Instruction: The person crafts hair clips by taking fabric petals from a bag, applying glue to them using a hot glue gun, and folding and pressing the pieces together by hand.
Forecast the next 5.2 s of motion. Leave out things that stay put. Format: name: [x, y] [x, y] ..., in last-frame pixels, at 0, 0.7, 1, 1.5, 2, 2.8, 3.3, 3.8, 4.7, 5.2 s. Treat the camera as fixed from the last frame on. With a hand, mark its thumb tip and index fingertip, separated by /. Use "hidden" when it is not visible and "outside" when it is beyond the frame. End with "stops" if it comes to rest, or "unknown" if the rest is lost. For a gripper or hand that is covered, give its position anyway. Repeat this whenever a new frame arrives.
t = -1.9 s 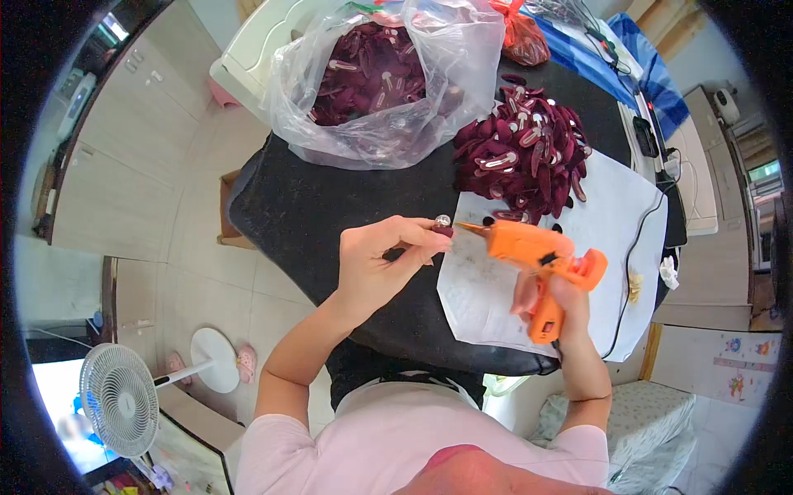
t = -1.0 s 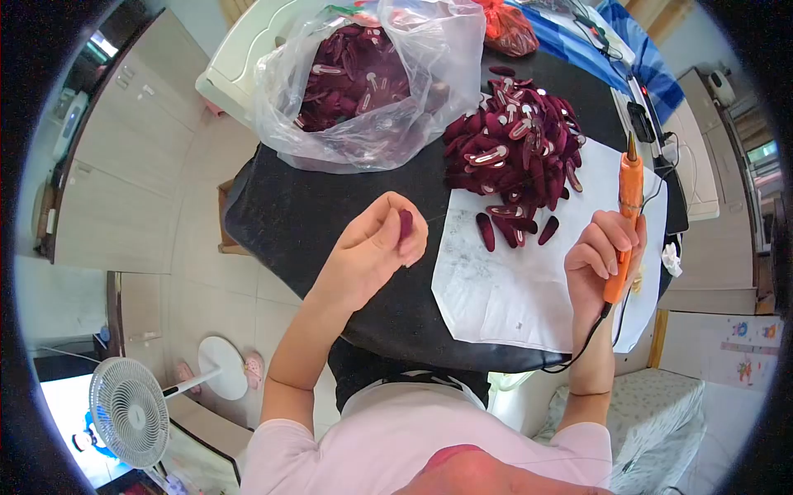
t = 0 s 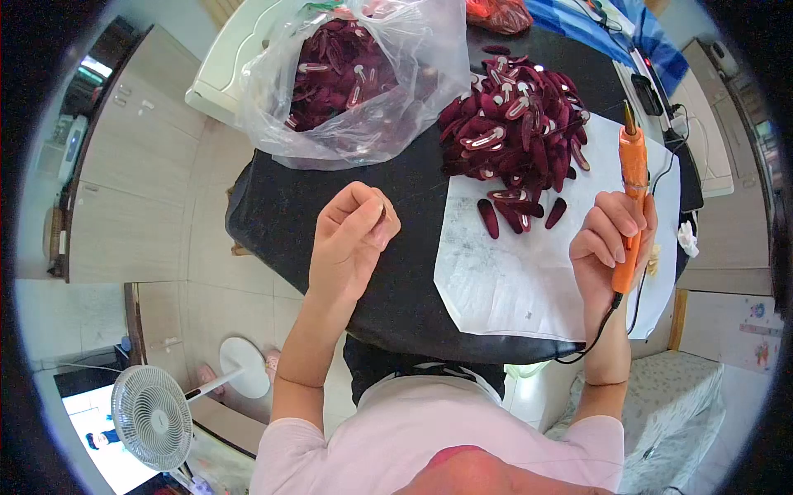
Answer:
orange hot glue gun: [634, 183] [624, 183] [623, 183] [610, 211] [535, 252] [552, 228] [528, 233] [533, 223] [542, 223] [542, 218]
maroon fabric hair clip: [382, 215] [357, 202] [341, 197] [423, 223] [486, 294] [487, 295] [478, 288] [484, 283] stops
left hand: [372, 204]/[372, 221] [339, 184]/[379, 139] [331, 179]/[374, 140] [414, 223]/[434, 207] [473, 302]/[497, 279] [473, 302]/[493, 285] [466, 292]/[486, 285] [470, 286]/[481, 284] [481, 287]/[490, 282] [479, 287]/[487, 282]
right hand: [649, 196]/[641, 226] [642, 195]/[632, 225] [639, 194]/[631, 227] [553, 243]/[580, 233] [500, 299]/[512, 270] [516, 272]/[525, 251] [499, 293]/[511, 261] [502, 290]/[519, 266] [505, 286]/[526, 262] [507, 274]/[523, 254]

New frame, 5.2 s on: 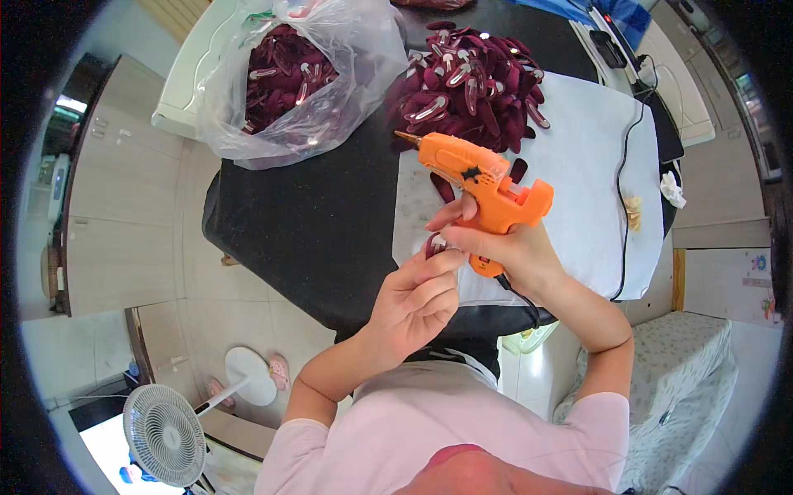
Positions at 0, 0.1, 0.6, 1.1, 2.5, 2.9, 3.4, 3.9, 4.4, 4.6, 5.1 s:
orange hot glue gun: [481, 173] [479, 175] [482, 181] [488, 176] [489, 172] [499, 151] [497, 147] [489, 151] [492, 152] [553, 145] [572, 151]
maroon fabric hair clip: [435, 246] [434, 246] [435, 244] [439, 239] [443, 234] [429, 233] [383, 262] [384, 253] [386, 244] stops
left hand: [430, 255]/[436, 248] [430, 255]/[437, 246] [429, 250]/[437, 244] [434, 246]/[445, 233] [436, 241]/[458, 212] [421, 241]/[426, 235] [350, 253]/[386, 231] [361, 261]/[369, 240] [356, 237]/[354, 212] [388, 180]/[394, 150] [275, 206]/[259, 221]
right hand: [451, 237]/[468, 213] [448, 244]/[467, 218] [448, 238]/[459, 221] [450, 236]/[467, 219] [451, 226]/[458, 206] [475, 193]/[481, 186] [478, 186]/[476, 178] [470, 193]/[468, 185] [474, 192]/[472, 184] [524, 178]/[520, 169] [563, 182]/[533, 179]

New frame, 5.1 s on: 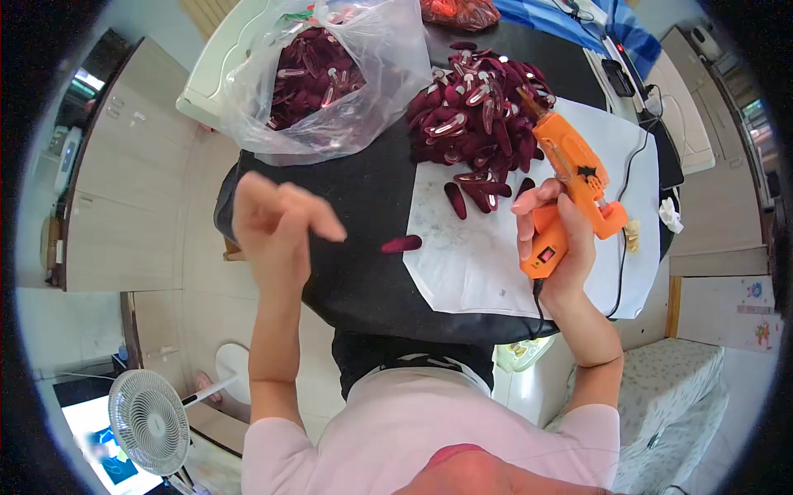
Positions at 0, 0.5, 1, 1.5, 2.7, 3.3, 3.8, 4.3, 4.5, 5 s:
orange hot glue gun: [579, 171] [560, 168] [557, 166] [546, 168] [547, 170] [559, 175] [501, 195] [495, 194] [481, 195] [474, 201]
maroon fabric hair clip: [401, 244] [401, 244] [401, 244] [401, 244] [387, 253] hidden hidden hidden hidden hidden
maroon fabric hair clip: hidden hidden hidden hidden hidden hidden hidden [350, 207] [351, 222] [354, 224]
left hand: [306, 197]/[289, 209] [309, 303]/[315, 307] [263, 268]/[230, 245] [377, 252]/[359, 208] [380, 275]/[384, 273] [347, 80]/[342, 71] [340, 84]/[341, 71] [355, 217]/[363, 198] [357, 229]/[362, 210] [359, 235]/[357, 211]
right hand: [569, 198]/[542, 194] [552, 198]/[529, 195] [555, 194]/[518, 188] [547, 194]/[505, 191] [542, 198]/[510, 200] [561, 202]/[519, 205] [500, 224]/[465, 205] [480, 231]/[473, 219] [467, 243]/[461, 228] [467, 240]/[453, 218]

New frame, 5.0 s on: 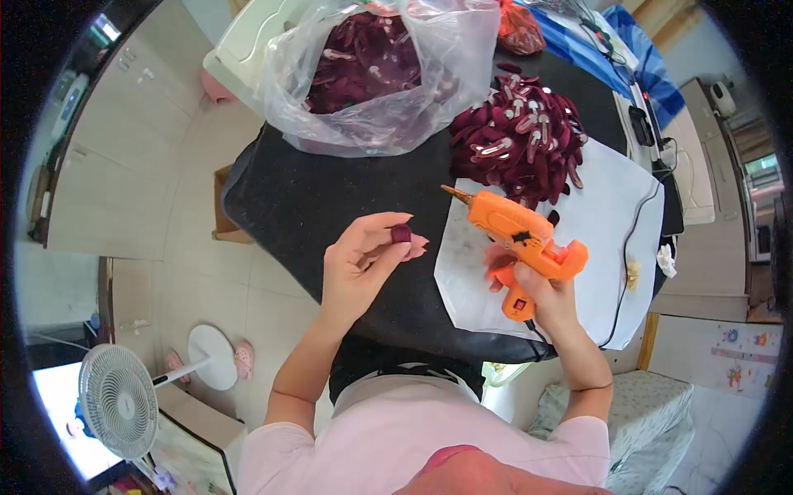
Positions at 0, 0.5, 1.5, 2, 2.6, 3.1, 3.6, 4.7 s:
orange hot glue gun: [524, 231] [500, 271] [495, 271] [496, 267] [497, 266] [553, 223] [565, 203] [555, 203]
maroon fabric hair clip: [400, 234] [407, 241] [412, 245] [411, 244] [409, 244] [405, 247] [387, 238] [347, 249]
left hand: [403, 246]/[405, 221] [407, 254]/[408, 245] [416, 262]/[410, 253] [412, 260]/[410, 252] [409, 258]/[409, 250] [403, 257]/[402, 252] [386, 234]/[401, 221] [326, 213]/[383, 188]
right hand: [514, 268]/[499, 244] [498, 298]/[486, 286] [492, 301]/[489, 298] [494, 297]/[492, 296] [497, 298]/[493, 296] [542, 249]/[534, 247] [578, 219]/[551, 232] [567, 217]/[541, 234]

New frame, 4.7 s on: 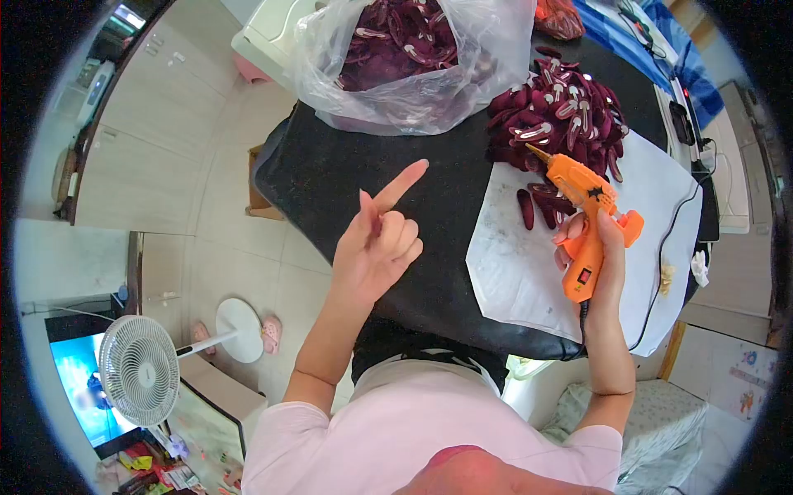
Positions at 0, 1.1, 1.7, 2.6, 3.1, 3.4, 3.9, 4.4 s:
orange hot glue gun: [593, 194] [667, 212] [638, 201] [597, 208] [568, 238] [560, 245] [550, 243] [550, 244]
maroon fabric hair clip: hidden hidden hidden [468, 182] [465, 193] [468, 198] stops
left hand: [355, 191]/[416, 167] [546, 89]/[548, 53] [436, 46]/[420, 39] [474, 181]/[477, 165] [464, 203]/[459, 183] [469, 210]/[459, 202] [472, 218]/[459, 209] [471, 218]/[458, 210]
right hand: [606, 210]/[577, 225] [674, 236]/[639, 240] [645, 225]/[612, 234] [597, 234]/[570, 219] [561, 269]/[546, 234] [550, 279]/[538, 246] [540, 279]/[532, 255] [542, 278]/[533, 260]

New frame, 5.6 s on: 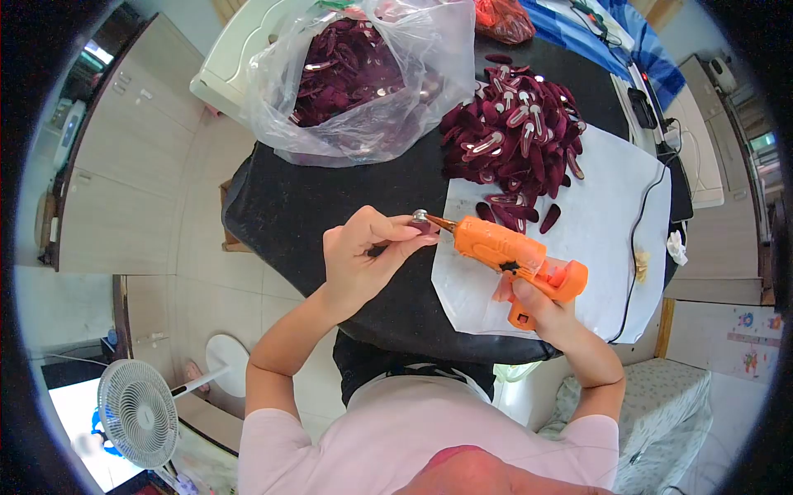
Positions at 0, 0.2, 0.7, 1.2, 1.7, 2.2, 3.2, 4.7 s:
orange hot glue gun: [514, 252] [514, 252] [586, 200] [588, 194] [578, 193] [575, 194] [573, 197] [597, 208]
maroon fabric hair clip: [419, 224] [419, 224] [412, 219] [393, 218] [387, 223] [380, 213] [334, 206] [418, 174]
left hand: [423, 238]/[406, 234] [422, 238]/[406, 233] [413, 233]/[404, 205] [379, 206]/[407, 221] [375, 206]/[393, 237] [367, 197]/[379, 223] [316, 172]/[334, 233] [408, 139]/[450, 148]
right hand: [509, 287]/[498, 275] [509, 287]/[500, 278] [590, 222]/[563, 225] [596, 213]/[566, 228] [588, 211]/[560, 227] [585, 211]/[556, 227] [581, 215]/[552, 228] [602, 228]/[569, 237]

